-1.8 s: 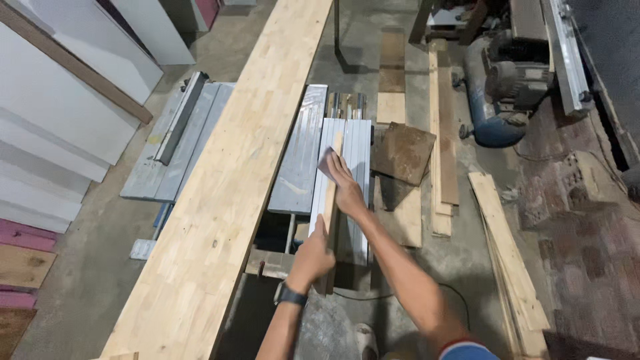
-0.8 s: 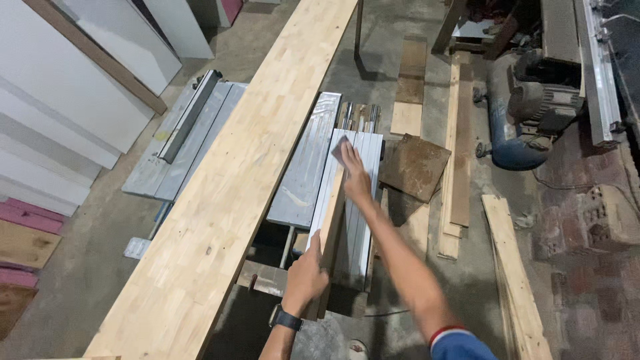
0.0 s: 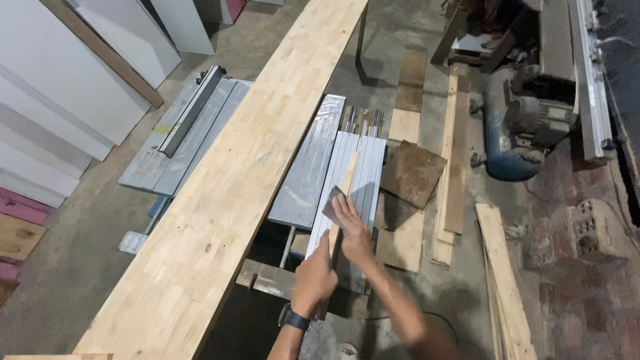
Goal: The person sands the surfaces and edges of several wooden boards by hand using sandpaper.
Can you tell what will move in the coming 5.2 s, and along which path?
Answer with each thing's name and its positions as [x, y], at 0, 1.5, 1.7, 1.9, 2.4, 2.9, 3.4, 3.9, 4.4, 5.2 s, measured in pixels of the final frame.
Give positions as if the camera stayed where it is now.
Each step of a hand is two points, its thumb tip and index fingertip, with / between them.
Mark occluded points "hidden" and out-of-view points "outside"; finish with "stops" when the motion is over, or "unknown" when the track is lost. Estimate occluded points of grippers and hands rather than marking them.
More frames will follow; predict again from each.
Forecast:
piece of sandpaper: [335, 204] [332, 211] [348, 153] [347, 168] [352, 157] [353, 149] [352, 152] [350, 152] [348, 163] [343, 173]
right hand: [354, 224]/[336, 194] [351, 226]/[334, 202] [362, 177]/[350, 143] [359, 196]/[349, 164] [361, 187]/[349, 156] [366, 177]/[356, 141] [368, 181]/[356, 144] [360, 175]/[347, 148] [358, 187]/[346, 159] [359, 200]/[345, 170]

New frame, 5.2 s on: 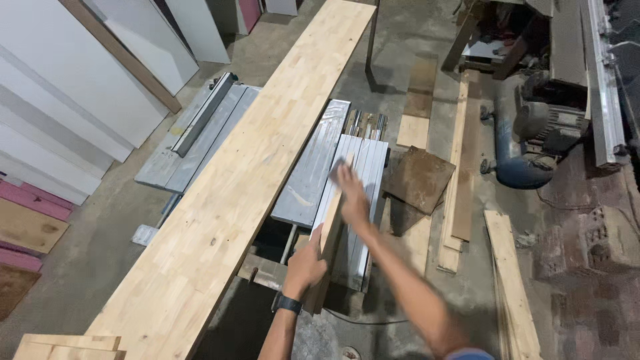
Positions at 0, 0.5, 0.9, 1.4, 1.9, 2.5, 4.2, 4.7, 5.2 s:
narrow light wooden board: [332, 218] [329, 225] [316, 244] [316, 244] [330, 225] [323, 241] [326, 224] [331, 220] [334, 217]
piece of sandpaper: [339, 172] [363, 272] [341, 322] [256, 312] [313, 274] [338, 200] [265, 298] [320, 248] [331, 221]
left hand: [317, 263]/[322, 224] [328, 255]/[321, 229] [283, 326]/[286, 295] [255, 323]/[262, 307] [314, 297]/[305, 255] [339, 200]/[327, 180] [264, 309]/[273, 279] [328, 261]/[315, 233] [341, 230]/[322, 205]
right hand: [354, 199]/[340, 169] [359, 286]/[370, 263] [348, 335]/[359, 315] [292, 344]/[316, 321] [297, 299]/[313, 280] [295, 296]/[297, 310] [299, 301]/[299, 317] [304, 309]/[302, 313] [300, 304]/[305, 311]

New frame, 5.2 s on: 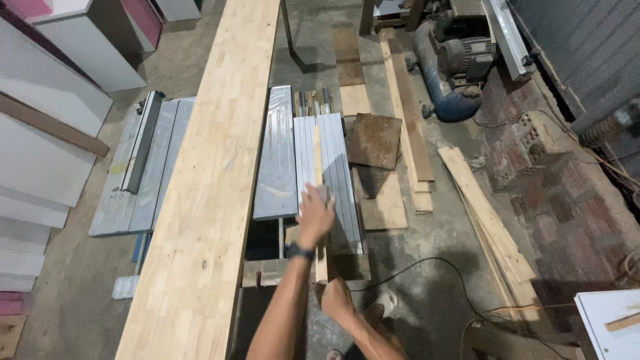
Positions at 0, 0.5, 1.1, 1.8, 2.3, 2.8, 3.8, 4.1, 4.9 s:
narrow light wooden board: [320, 192] [319, 194] [317, 210] [321, 199] [320, 194] [321, 202] [324, 202] [325, 194] [324, 182]
piece of sandpaper: [321, 195] [316, 207] [315, 173] [319, 240] [320, 210] [315, 156] [314, 175] [319, 231] [317, 191]
left hand: [333, 199]/[306, 184] [330, 208]/[313, 195] [326, 169]/[315, 160] [326, 243]/[312, 229] [329, 211]/[315, 198] [326, 155]/[307, 150] [326, 173]/[318, 166] [332, 231]/[312, 217] [330, 194]/[309, 185]
right hand: [317, 285]/[323, 289] [313, 294]/[325, 301] [317, 292]/[325, 296] [313, 285]/[318, 272] [318, 285]/[321, 276] [317, 292]/[324, 288] [324, 293]/[333, 301] [331, 292]/[336, 299] [329, 285]/[331, 286]

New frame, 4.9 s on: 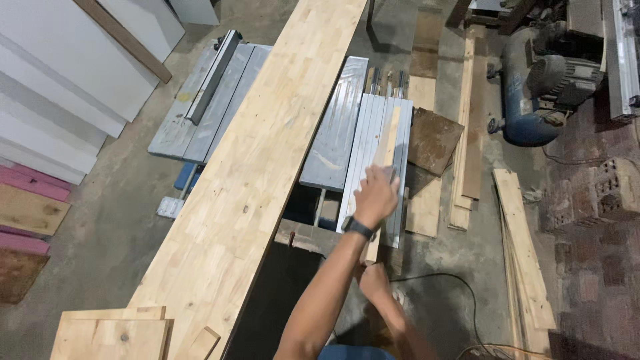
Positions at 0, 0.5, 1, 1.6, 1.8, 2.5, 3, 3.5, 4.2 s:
narrow light wooden board: [385, 168] [385, 173] [371, 178] [365, 193] [364, 196] [363, 197] [365, 193] [362, 196] [375, 174]
piece of sandpaper: [384, 175] [383, 184] [381, 190] [383, 136] [383, 127] [385, 120] [384, 129] [386, 125] [378, 187]
left hand: [398, 181]/[376, 167] [398, 189]/[375, 175] [396, 195]/[374, 181] [388, 155]/[379, 132] [385, 149]/[381, 129] [386, 144]/[381, 129] [387, 151]/[382, 135] [388, 146]/[385, 120] [381, 222]/[379, 184]
right hand: [356, 269]/[358, 270] [357, 270]/[355, 268] [350, 274]/[352, 273] [337, 274]/[344, 274] [339, 273]/[347, 270] [336, 274]/[347, 269] [341, 275]/[346, 267] [336, 275]/[345, 267] [351, 266]/[357, 260]

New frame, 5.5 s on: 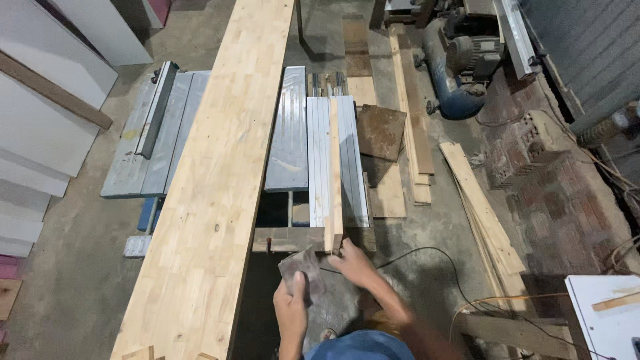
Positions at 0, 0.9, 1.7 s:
piece of sandpaper: [302, 273] [339, 218] [335, 217]
left hand: [299, 272]/[307, 271] [346, 231]/[333, 197] [351, 226]/[337, 198]
right hand: [331, 255]/[340, 252] [340, 243]/[339, 219] [336, 236]/[338, 211]

